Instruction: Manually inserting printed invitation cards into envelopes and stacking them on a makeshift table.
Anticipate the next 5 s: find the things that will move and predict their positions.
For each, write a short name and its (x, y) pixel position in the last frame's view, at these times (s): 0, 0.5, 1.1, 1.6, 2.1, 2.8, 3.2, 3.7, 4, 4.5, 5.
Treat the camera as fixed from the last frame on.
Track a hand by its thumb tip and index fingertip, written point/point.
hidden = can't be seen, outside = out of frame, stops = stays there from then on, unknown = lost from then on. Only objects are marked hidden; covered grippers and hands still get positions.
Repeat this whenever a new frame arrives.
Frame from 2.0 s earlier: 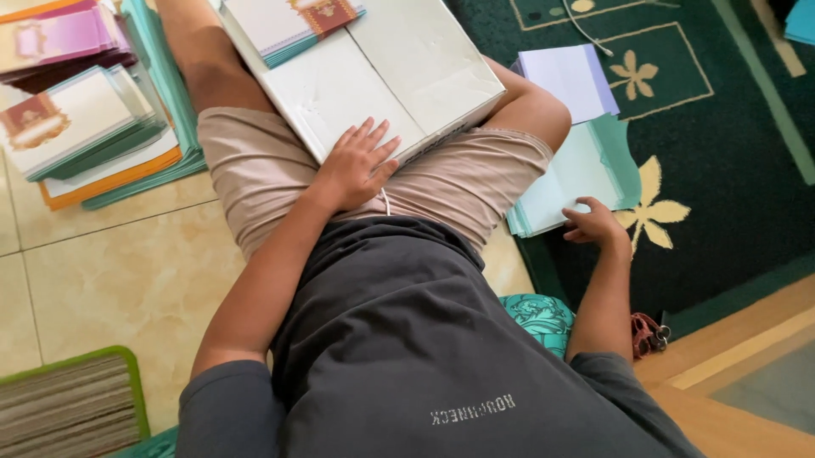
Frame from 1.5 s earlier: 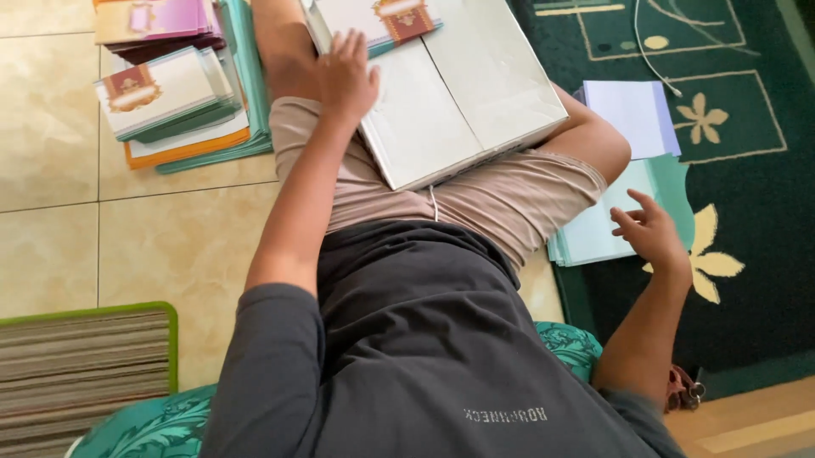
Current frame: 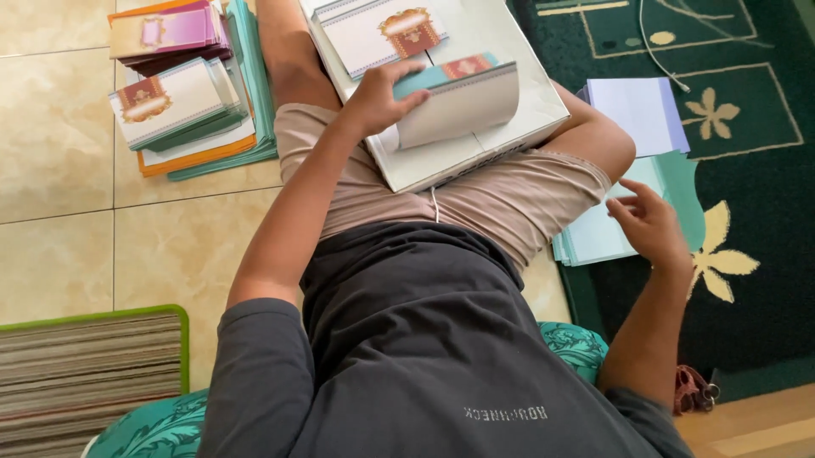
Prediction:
teal folded invitation card: (456, 99) (456, 114) (454, 107) (442, 162) (444, 136) (452, 128) (456, 135) (457, 131) (466, 130) (458, 138) (456, 144)
left hand: (425, 96)/(420, 66) (420, 84)/(431, 53) (415, 110)/(425, 90) (412, 120)/(407, 113) (447, 120)/(431, 84) (457, 184)/(450, 147) (443, 117)/(422, 84) (434, 110)/(412, 77) (435, 109)/(414, 77) (469, 142)/(449, 109) (426, 113)/(408, 83)
right hand: (611, 206)/(621, 182) (478, 166)/(494, 98) (502, 144)/(515, 143) (492, 224)/(475, 200) (441, 187)/(446, 149) (477, 125)/(503, 94) (477, 132)/(504, 102) (436, 94)/(444, 72) (475, 93)/(490, 66) (475, 103)/(491, 76) (430, 133)/(433, 106)

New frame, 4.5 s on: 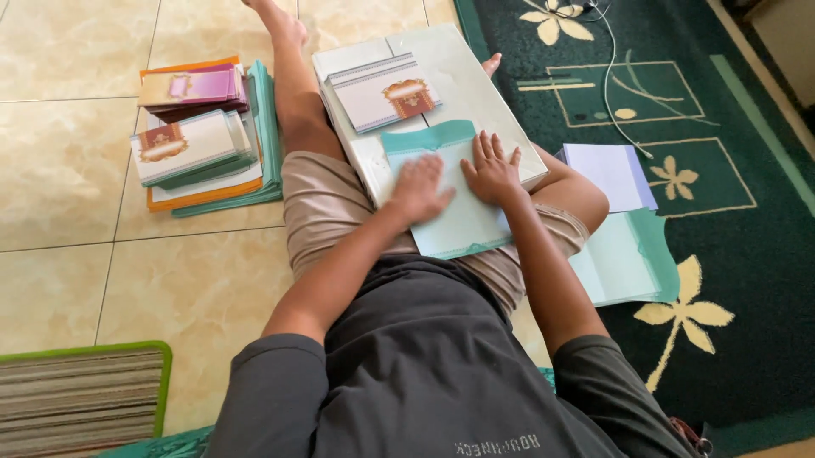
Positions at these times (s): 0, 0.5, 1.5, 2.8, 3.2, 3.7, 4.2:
teal folded invitation card: (448, 188) (446, 193) (450, 193) (444, 190) (450, 195) (463, 203) (653, 279)
left hand: (457, 193)/(439, 163) (418, 166)/(402, 140) (425, 165)/(408, 138) (473, 222)/(467, 191) (423, 169)/(404, 143) stops
right hand: (463, 159)/(477, 137) (422, 183)/(425, 160) (453, 151)/(460, 129) (461, 159)/(472, 135) (465, 162)/(473, 145) (493, 207)/(516, 184) (648, 322)/(676, 313)

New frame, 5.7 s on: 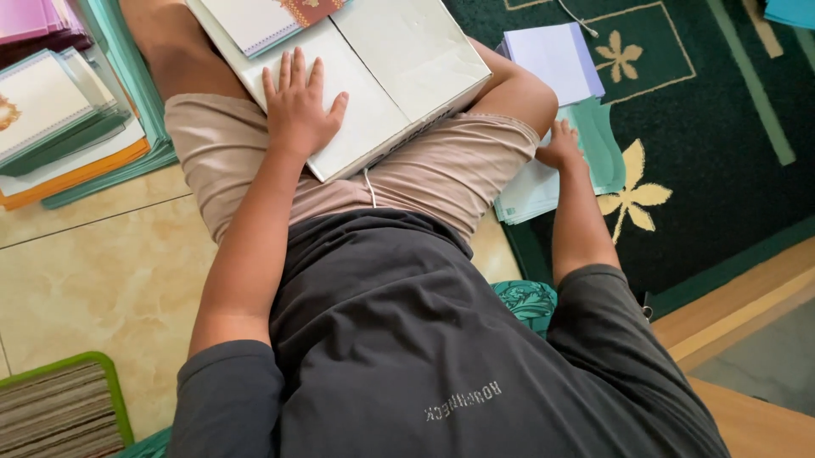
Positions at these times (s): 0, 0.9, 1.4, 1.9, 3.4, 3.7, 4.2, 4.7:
teal folded invitation card: (278, 17) (278, 17) outside outside (375, 54) (407, 53) (377, 68) (358, 94)
left hand: (343, 94)/(314, 59) (342, 91)/(314, 57) (260, 31)/outside (264, 34)/(258, 24) (345, 40)/(350, 30) (381, 58)/(395, 33) (284, 17)/outside (384, 123)/(365, 89)
right hand: (526, 149)/(555, 118) (526, 174)/(555, 138) (480, 96)/(499, 51) (388, 142)/(387, 103) (402, 96)/(394, 70) (402, 102)/(396, 83) (413, 140)/(412, 134) (444, 153)/(398, 181)

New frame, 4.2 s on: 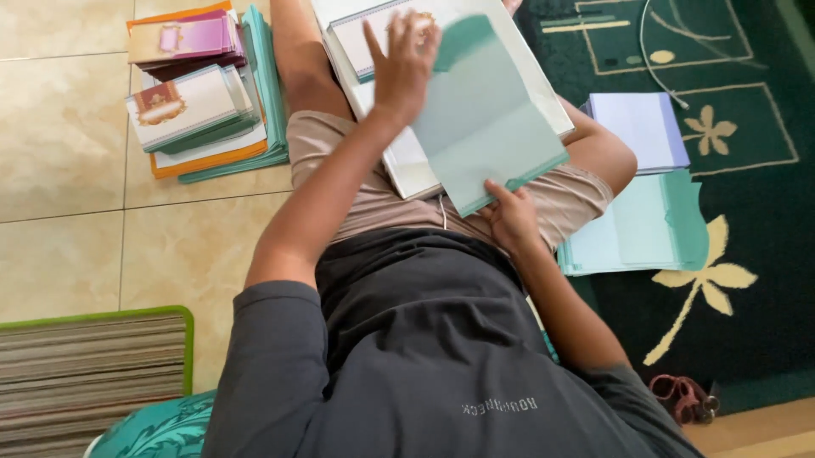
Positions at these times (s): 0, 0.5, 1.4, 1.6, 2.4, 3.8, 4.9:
teal folded invitation card: (484, 117) (461, 136) stops
left hand: (404, 65)/(434, 24) (468, 165)/(457, 133) (452, 155)/(448, 124) (453, 134)/(447, 104) (465, 171)/(446, 132) (438, 129)/(426, 98) (442, 99)/(432, 71)
right hand: (494, 184)/(493, 179) (528, 200)/(476, 219) (450, 89)/(464, 60) (451, 87)/(464, 59) (450, 90)/(465, 63) (443, 126)/(444, 99) (487, 101)/(497, 76)

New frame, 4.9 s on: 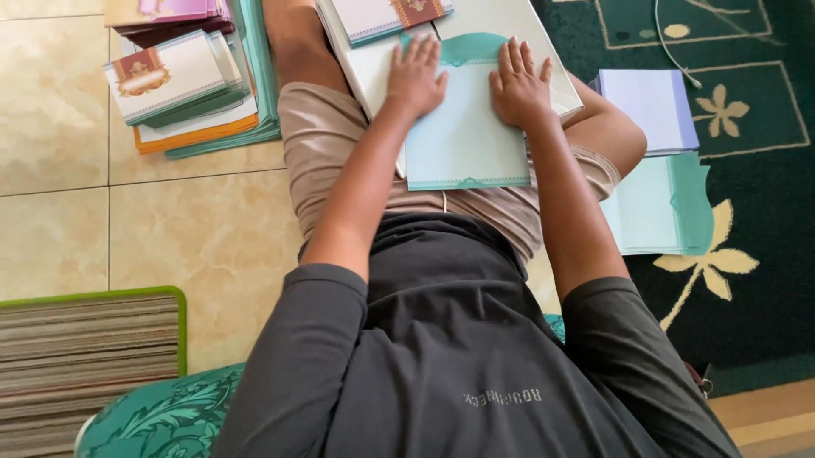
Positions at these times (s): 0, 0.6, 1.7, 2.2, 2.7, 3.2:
teal folded invitation card: (466, 113) (466, 116) (713, 203) (660, 209) (648, 206) (641, 208)
left hand: (447, 69)/(437, 38) (440, 146)/(430, 102) (444, 141)/(430, 100) (443, 141)/(430, 98) (444, 138)/(432, 98) (377, 43)/(368, 36)
right hand: (494, 72)/(505, 44) (493, 72)/(506, 44) (682, 258)/(707, 241) (645, 249)/(650, 244) (633, 240)/(651, 227) (607, 163)/(617, 146)

